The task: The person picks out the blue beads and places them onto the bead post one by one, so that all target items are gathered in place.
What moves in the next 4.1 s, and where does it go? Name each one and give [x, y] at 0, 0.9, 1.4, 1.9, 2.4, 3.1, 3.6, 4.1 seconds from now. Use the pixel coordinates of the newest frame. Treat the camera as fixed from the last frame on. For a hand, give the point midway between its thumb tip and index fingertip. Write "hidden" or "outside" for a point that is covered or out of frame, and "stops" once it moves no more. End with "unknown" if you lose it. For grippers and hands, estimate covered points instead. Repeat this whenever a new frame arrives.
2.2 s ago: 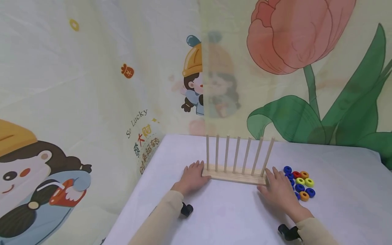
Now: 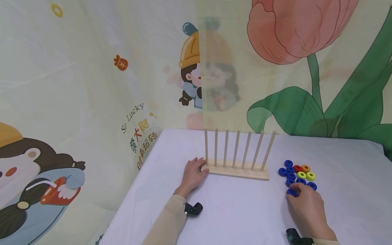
blue bead: [292, 193] [278, 184] [272, 181] [260, 169] [237, 151] [210, 128] [206, 125] [207, 127]
right hand: [290, 192] [276, 185] [270, 181] [257, 169] [235, 152] [208, 128] [205, 125] [204, 127]

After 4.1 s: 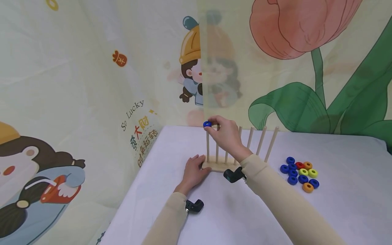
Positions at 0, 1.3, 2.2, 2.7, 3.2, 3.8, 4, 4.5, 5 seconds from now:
blue bead: [208, 125] [209, 161] stops
blue bead: [292, 180] [292, 180] [292, 180] [292, 180] [290, 180] [284, 181] [282, 179] [276, 174] [266, 172]
right hand: [205, 124] [237, 162] [270, 176] [290, 176] [289, 179] [282, 181] [281, 178] [276, 174] [264, 171]

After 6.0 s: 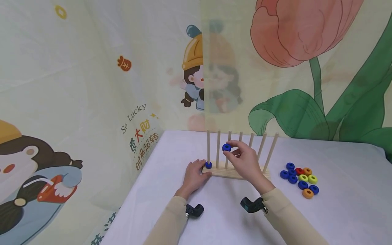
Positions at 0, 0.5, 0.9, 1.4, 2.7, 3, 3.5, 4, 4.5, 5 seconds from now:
blue bead: [227, 148] [213, 130] [210, 127] [208, 130] [208, 162] stops
right hand: [225, 148] [211, 131] [208, 126] [206, 129] [222, 148] [235, 167] [256, 180] [282, 179] [318, 179] [317, 190]

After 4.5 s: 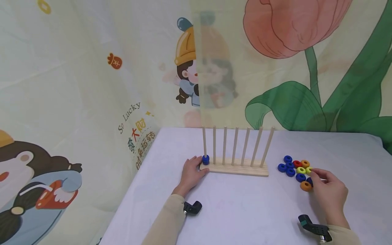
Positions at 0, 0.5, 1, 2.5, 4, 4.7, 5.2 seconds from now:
blue bead: [310, 181] [311, 181] [313, 182] [273, 171] [219, 142] [207, 123] [204, 124]
right hand: [315, 172] [315, 182] [314, 181] [273, 170] [216, 143] [205, 123] [202, 123]

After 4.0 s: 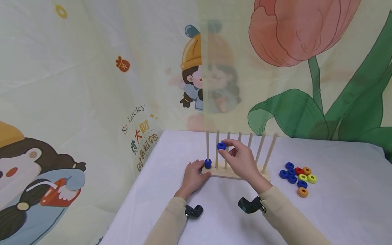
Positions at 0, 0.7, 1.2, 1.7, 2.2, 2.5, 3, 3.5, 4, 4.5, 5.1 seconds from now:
blue bead: [222, 146] [210, 128] [207, 128] [208, 131] [208, 151] [208, 158] stops
right hand: [219, 147] [209, 127] [206, 127] [205, 131] [207, 132] [211, 132] [234, 164] [258, 173] [274, 176] [307, 178] [304, 185]

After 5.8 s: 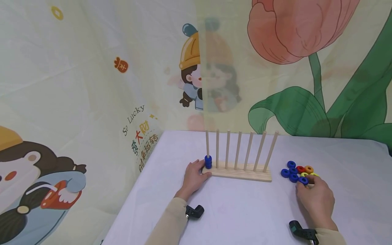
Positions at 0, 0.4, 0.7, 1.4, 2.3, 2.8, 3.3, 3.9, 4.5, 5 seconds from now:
blue bead: [303, 180] [295, 174] [286, 175] [257, 181] [235, 160] [222, 141] [209, 130] [208, 127] [208, 133] [208, 155]
right hand: [306, 181] [296, 175] [284, 175] [256, 181] [233, 161] [220, 142] [207, 130] [205, 127] [206, 132] [213, 136]

